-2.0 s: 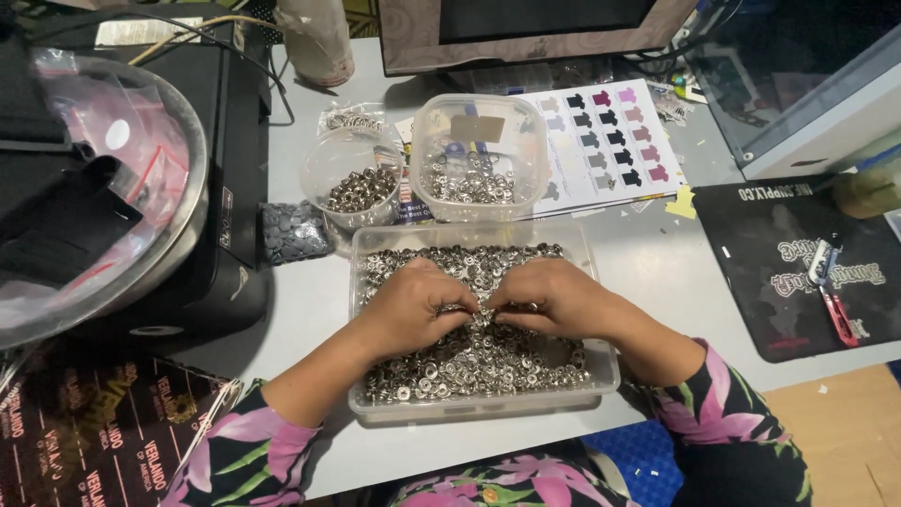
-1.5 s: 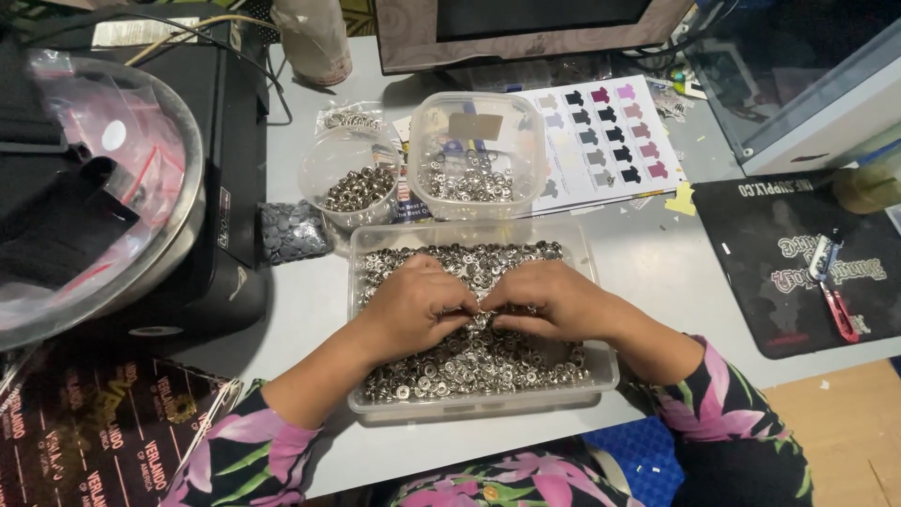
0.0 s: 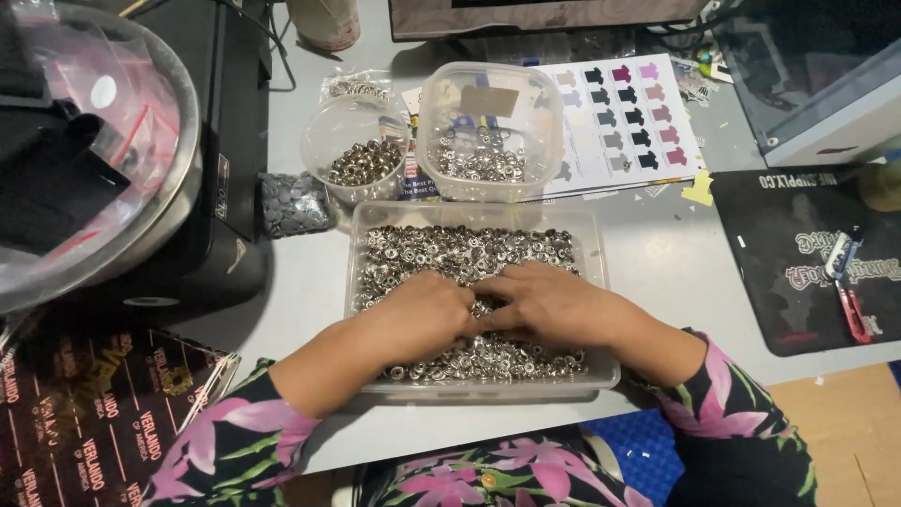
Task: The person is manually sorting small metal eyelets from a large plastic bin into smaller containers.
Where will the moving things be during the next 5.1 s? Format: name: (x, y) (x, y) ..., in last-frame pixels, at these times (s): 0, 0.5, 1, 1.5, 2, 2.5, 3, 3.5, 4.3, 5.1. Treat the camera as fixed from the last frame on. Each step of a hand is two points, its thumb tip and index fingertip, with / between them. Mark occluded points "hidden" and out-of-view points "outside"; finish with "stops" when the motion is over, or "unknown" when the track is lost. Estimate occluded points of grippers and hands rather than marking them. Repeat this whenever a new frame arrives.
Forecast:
small silver metal eyelet: hidden hidden (478, 287) (469, 198) (472, 163) hidden hidden hidden hidden hidden
left hand: (457, 334)/(464, 336) (469, 362)/(477, 342) (471, 292)/(476, 290) (460, 203)/(468, 200) (461, 170)/(466, 175) (450, 301)/(451, 302) (378, 155)/(378, 151) (380, 158)/(381, 163) stops
right hand: (502, 333)/(467, 328) (507, 332)/(482, 322) (506, 325)/(491, 317) (519, 324)/(510, 326) (512, 325)/(511, 324) (511, 327)/(511, 320) (555, 312)/(543, 305) (569, 308)/(571, 314) (577, 313)/(578, 315) (574, 296)/(577, 296)

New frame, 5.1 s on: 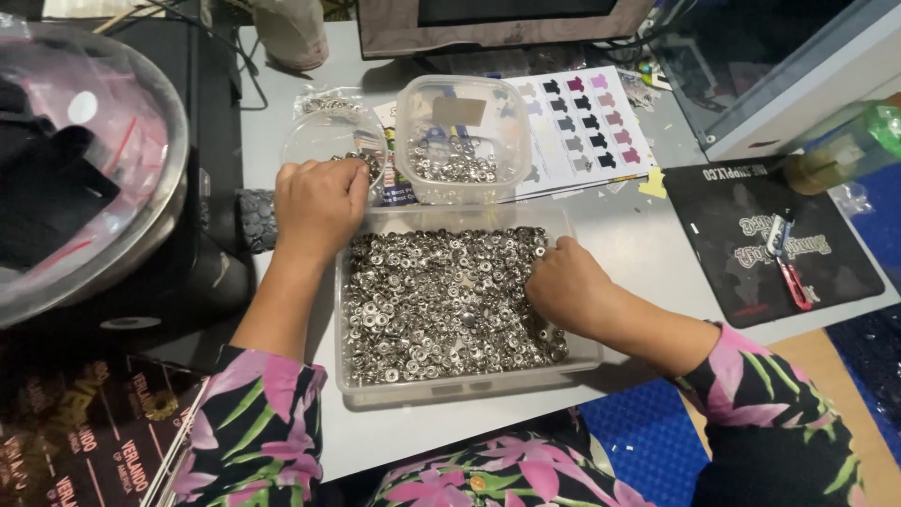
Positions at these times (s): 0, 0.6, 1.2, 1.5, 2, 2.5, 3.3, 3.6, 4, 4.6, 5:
small silver metal eyelet: hidden (462, 234) (388, 169) hidden hidden hidden hidden hidden hidden hidden hidden
small silver metal eyelet: hidden hidden hidden hidden (458, 257) (462, 242) (495, 214) (496, 216) hidden hidden hidden
left hand: (367, 171)/(366, 176) (459, 244)/(461, 235) (390, 178)/(399, 166) (330, 158)/(334, 153) (439, 219)/(437, 209) (457, 241)/(454, 242) (380, 259)/(387, 262) (381, 256)/(382, 267) (352, 187)/(354, 186) (331, 180)/(332, 181) (421, 285)/(430, 263)
right hand: (555, 290)/(558, 290) (525, 285)/(528, 270) (470, 256)/(465, 246) (487, 296)/(474, 295) (467, 262)/(461, 260) (471, 250)/(458, 236) (500, 214)/(494, 215) (499, 217)/(496, 216) (509, 264)/(502, 251) (518, 252)/(506, 240) (524, 293)/(483, 272)

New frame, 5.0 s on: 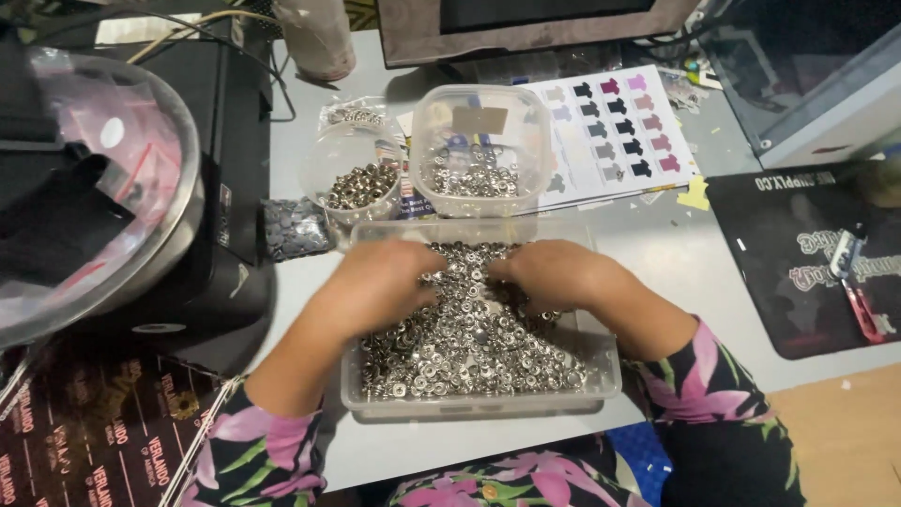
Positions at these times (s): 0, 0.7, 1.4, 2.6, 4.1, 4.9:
small silver metal eyelet: hidden hidden hidden (455, 259) (482, 272) (481, 267)
left hand: (431, 297)/(442, 275) (427, 303)/(433, 300) (429, 301)/(435, 292) (447, 261)/(454, 261) (472, 279)/(477, 272) (477, 282)/(483, 272)
right hand: (540, 308)/(499, 285) (570, 355)/(545, 357) (540, 368)/(519, 372) (510, 303)/(518, 290) (492, 278)/(507, 282) (482, 276)/(505, 281)

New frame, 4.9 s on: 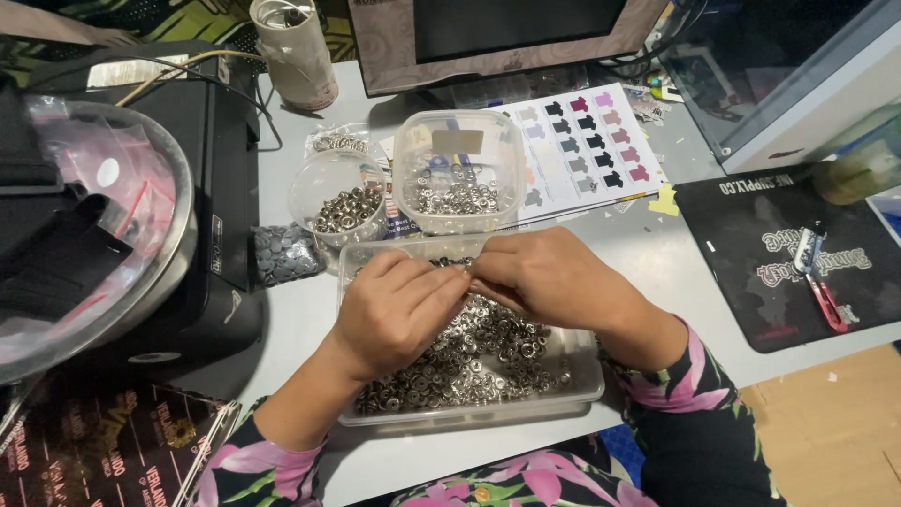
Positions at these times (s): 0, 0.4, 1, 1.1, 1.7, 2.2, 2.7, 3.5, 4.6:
small silver metal eyelet: (469, 275) (350, 205) hidden hidden hidden hidden hidden hidden hidden
left hand: (465, 288)/(471, 279) (352, 214)/(346, 198) (343, 218)/(336, 203) (351, 219)/(344, 197) (467, 299)/(481, 280) (358, 221)/(346, 205) (347, 223)/(335, 211) stops
right hand: (470, 284)/(493, 287) (539, 291)/(550, 302) (541, 281)/(549, 293) (538, 288)/(545, 294) (474, 285)/(469, 282) (527, 286)/(531, 293) (541, 280)/(544, 288) (544, 272)/(552, 284) (508, 234)/(507, 247)

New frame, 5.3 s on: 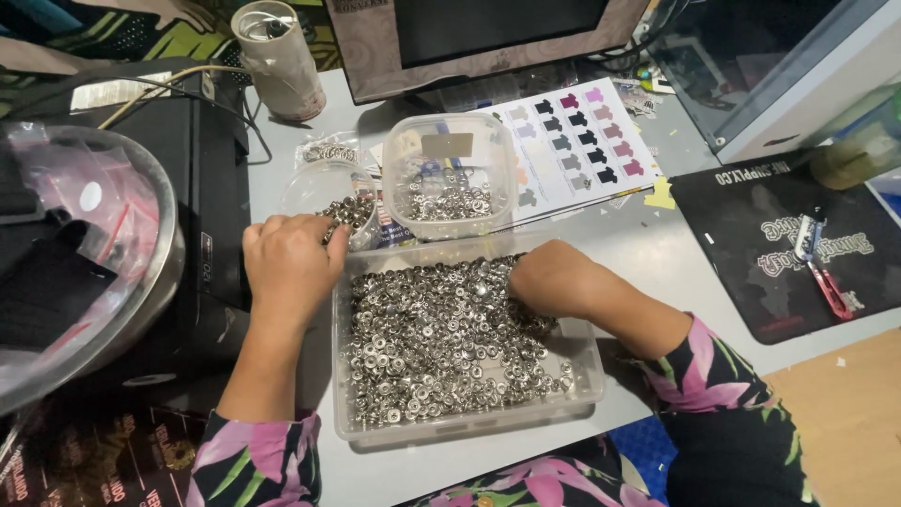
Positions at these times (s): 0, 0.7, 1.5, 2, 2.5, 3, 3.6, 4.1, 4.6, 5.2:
right hand: (538, 289)/(545, 297) (536, 294)/(530, 294) (520, 229)/(511, 240) (546, 286)/(552, 295) (544, 280)/(545, 286) (544, 276)/(546, 284) (538, 279)/(540, 287) (522, 213)/(529, 217) (520, 246)/(507, 246) (522, 284)/(516, 289)

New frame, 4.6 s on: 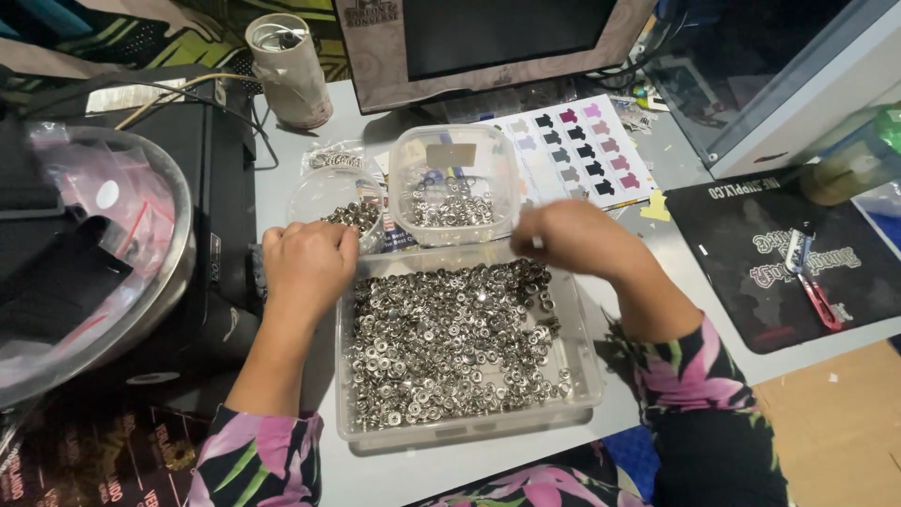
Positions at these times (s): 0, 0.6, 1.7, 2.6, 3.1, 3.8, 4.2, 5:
left hand: (353, 231)/(349, 242) (354, 232)/(350, 241) (375, 238)/(374, 224) (338, 231)/(334, 228) (419, 302)/(428, 285) (394, 312)/(409, 293) (393, 318)/(411, 301) (399, 322)/(410, 299)
right hand: (524, 252)/(511, 252) (525, 290)/(519, 295) (486, 258)/(490, 259) (534, 284)/(519, 279) (514, 336)/(470, 339) (572, 266)/(572, 273) (540, 264)/(535, 273) (520, 277)/(526, 285)

